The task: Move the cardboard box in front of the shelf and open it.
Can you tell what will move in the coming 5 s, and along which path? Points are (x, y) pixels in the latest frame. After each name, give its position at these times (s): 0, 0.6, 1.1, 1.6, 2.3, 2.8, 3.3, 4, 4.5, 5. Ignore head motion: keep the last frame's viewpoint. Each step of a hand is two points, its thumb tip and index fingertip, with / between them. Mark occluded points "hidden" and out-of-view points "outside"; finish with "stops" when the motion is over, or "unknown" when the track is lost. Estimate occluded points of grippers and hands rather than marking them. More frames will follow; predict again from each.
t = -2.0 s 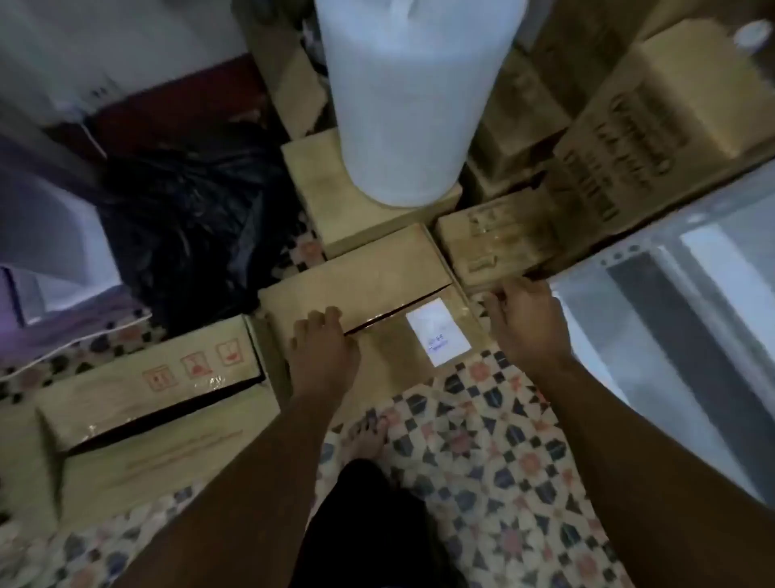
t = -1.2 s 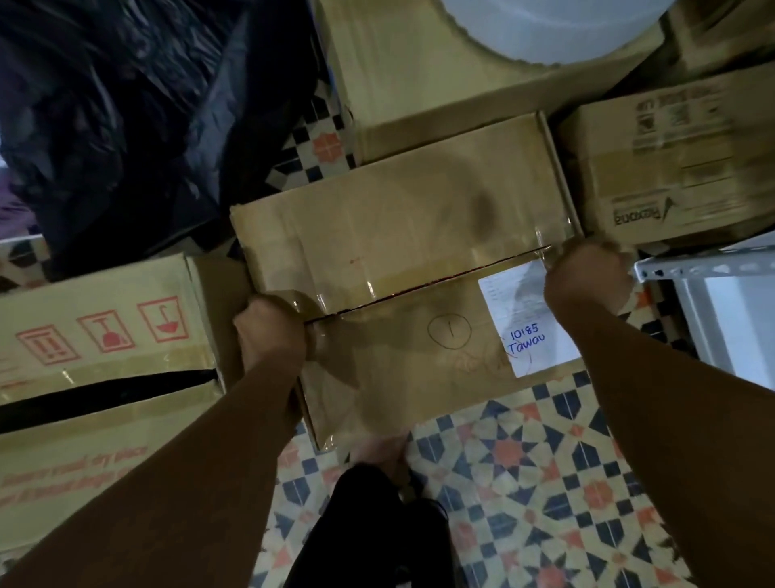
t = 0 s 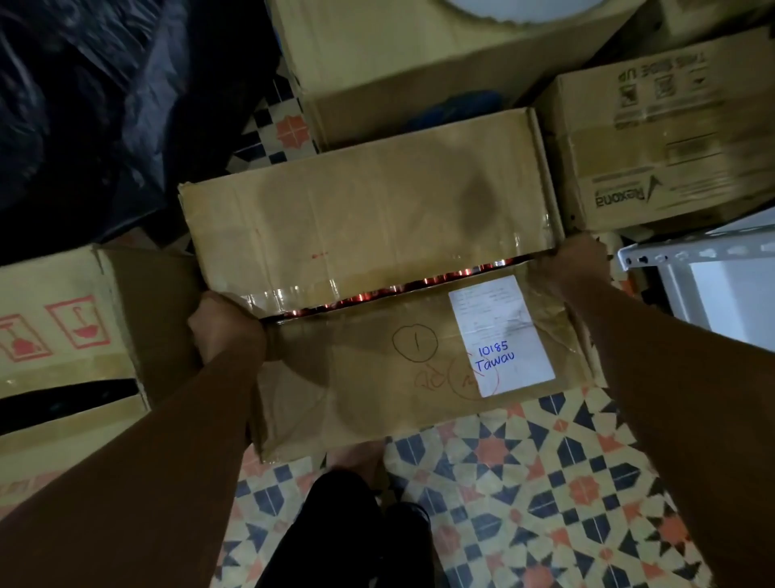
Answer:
cardboard box with white label: (390, 289) (436, 427) outside outside outside outside outside outside outside outside
left hand: (238, 316)/(225, 312) (241, 427)/(227, 430) (426, 471)/(408, 438) (626, 470)/(630, 438) (660, 458)/(660, 444) (657, 454)/(655, 440) (665, 458)/(659, 448) (678, 542)/(700, 530) outside/(685, 558) outside
right hand: (537, 260)/(555, 263) (627, 389)/(637, 396) outside outside outside outside outside outside outside outside

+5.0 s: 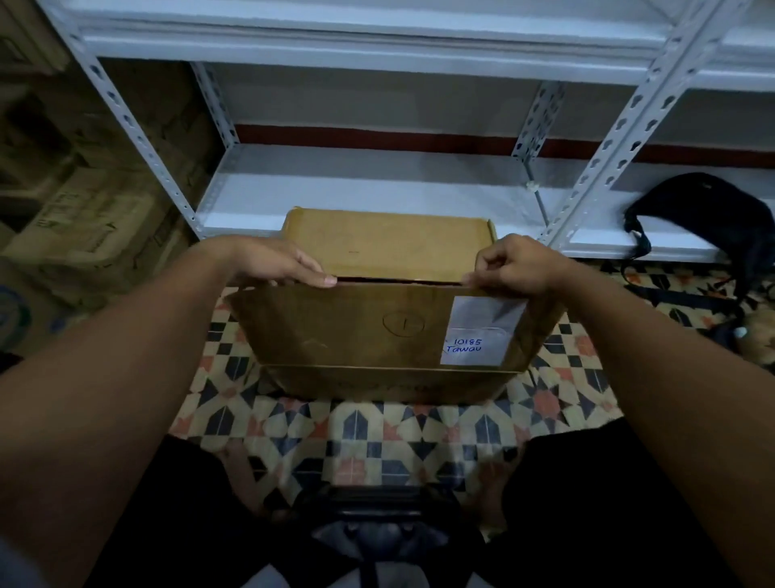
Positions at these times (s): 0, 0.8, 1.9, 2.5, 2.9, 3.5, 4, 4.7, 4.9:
cardboard box with white label: (394, 309) (387, 306) (393, 318) (390, 349) (390, 363) (393, 338) (390, 327) (384, 354) (384, 353)
left hand: (337, 281)/(333, 291) (347, 387)/(349, 366) (335, 217)/(317, 214) (329, 273)/(308, 243) (287, 311)/(310, 252) (292, 241)/(283, 216) (308, 255)/(300, 241) (297, 265)/(309, 256) (295, 273)/(295, 254)
right hand: (461, 279)/(483, 287) (457, 384)/(452, 373) (446, 226)/(464, 218) (445, 270)/(466, 253) (468, 324)/(472, 267) (511, 237)/(516, 222) (456, 268)/(479, 253) (461, 278)/(474, 273) (460, 269)/(472, 267)

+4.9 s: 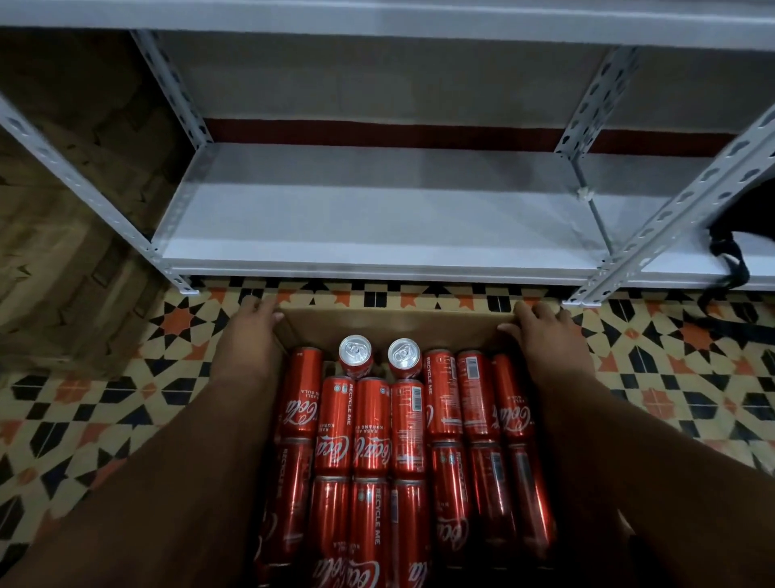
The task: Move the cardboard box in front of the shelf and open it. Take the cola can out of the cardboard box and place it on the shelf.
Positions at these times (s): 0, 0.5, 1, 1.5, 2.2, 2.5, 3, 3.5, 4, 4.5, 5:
cardboard box with white label: (400, 449) (394, 386) (400, 381) (403, 386) stops
red cola can: (329, 532) (329, 532) (329, 532) (329, 532) (329, 532) (329, 532) (329, 532) (343, 404) (341, 385) (347, 376) (339, 275)
red cola can: (411, 533) (411, 533) (411, 533) (411, 533) (411, 533) (411, 533) (411, 533) (408, 406) (403, 394) (417, 379) (426, 277)
left hand: (276, 331)/(276, 304) (279, 261)/(281, 257) (284, 246)/(280, 247) (291, 250)/(290, 240) (357, 446)/(316, 394) (364, 466)/(323, 394) (366, 468)/(327, 401) (370, 429)/(320, 389) (366, 394)/(327, 354) (370, 366)/(336, 341) (373, 268)/(332, 236)
right hand: (503, 324)/(517, 318) (489, 266)/(508, 266) (487, 254)/(507, 253) (488, 259)/(502, 252) (381, 458)/(428, 388) (379, 469)/(432, 387) (381, 477)/(436, 399) (379, 432)/(430, 407) (365, 399)/(408, 353) (379, 393)/(405, 357) (371, 286)/(412, 250)

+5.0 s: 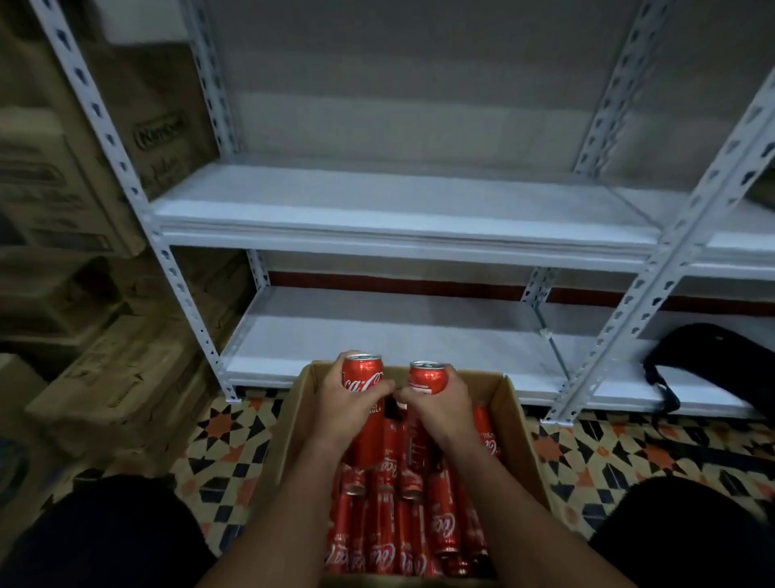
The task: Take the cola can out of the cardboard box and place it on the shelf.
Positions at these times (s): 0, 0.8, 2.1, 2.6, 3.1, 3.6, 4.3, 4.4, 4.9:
red cola can: (362, 390) (294, 200) (244, 152) (252, 131) stops
red cola can: (426, 394) (376, 211) (279, 152) (281, 130) (280, 129) (280, 127) (278, 134) stops
left hand: (396, 384)/(373, 365) (335, 171)/(316, 144) (261, 163)/(229, 117) (262, 145)/(239, 114) (263, 147)/(238, 118) (260, 156)/(236, 130) (257, 161)/(231, 125) (259, 169)/(243, 136) (327, 269)/(331, 254)
right hand: (394, 395)/(418, 374) (347, 196)/(380, 160) (264, 176)/(292, 132) (272, 155)/(291, 124) unknown

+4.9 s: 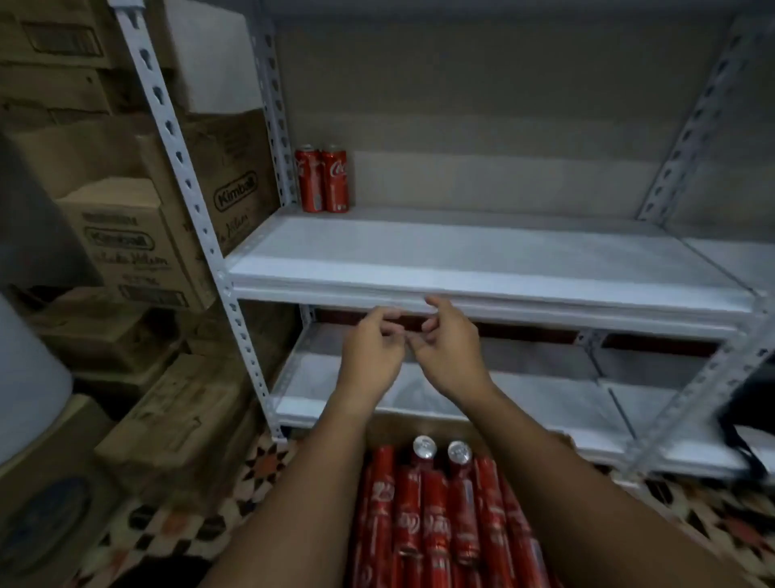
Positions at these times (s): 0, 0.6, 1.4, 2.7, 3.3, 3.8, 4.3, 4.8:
red cola can: hidden outside outside (437, 572) (433, 465) (436, 312) (413, 233) (404, 221)
red cola can: hidden (463, 517) (463, 517) (470, 521) (477, 477) (477, 318) (448, 240) (438, 228)
left hand: (398, 333)/(401, 317) (443, 559)/(440, 536) outside/(410, 568) (451, 579)/(439, 565) (464, 446)/(432, 448) (481, 244)/(438, 255) (444, 158)/(419, 192) (429, 169)/(403, 172)
right hand: (414, 336)/(425, 297) (480, 554)/(480, 537) (463, 565)/(472, 510) (471, 563)/(468, 521) (465, 497)/(471, 449) (457, 310)/(481, 266) (432, 218)/(458, 181) (417, 216)/(444, 185)

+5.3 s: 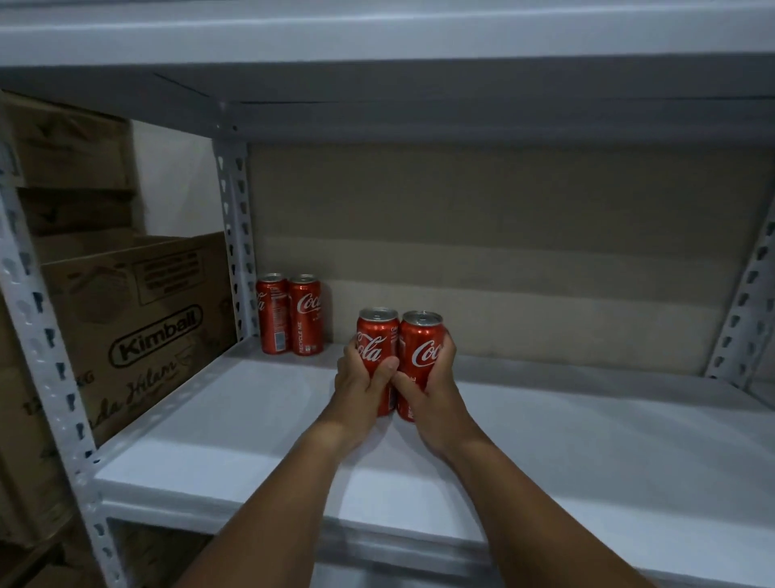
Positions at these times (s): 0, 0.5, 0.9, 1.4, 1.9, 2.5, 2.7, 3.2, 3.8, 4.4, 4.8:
red cola can: (377, 359) (365, 320) (364, 316) (364, 317) (364, 318) (364, 322) (364, 322) (364, 322) hidden hidden hidden
red cola can: (420, 363) (399, 323) (400, 318) (398, 319) (398, 319) (397, 325) (397, 325) (397, 325) hidden hidden hidden
left hand: (399, 349)/(371, 329) (375, 321)/(371, 308) (371, 323)/(368, 311) (375, 322)/(366, 305) (377, 327)/(347, 302) (401, 462)/(402, 434) (452, 586)/(458, 552) outside outside outside outside
right hand: (395, 374)/(428, 326) (371, 349)/(407, 299) (373, 342)/(413, 304) (372, 343)/(413, 303) (377, 350)/(418, 310) (444, 471)/(473, 404) outside/(522, 520) outside outside outside outside

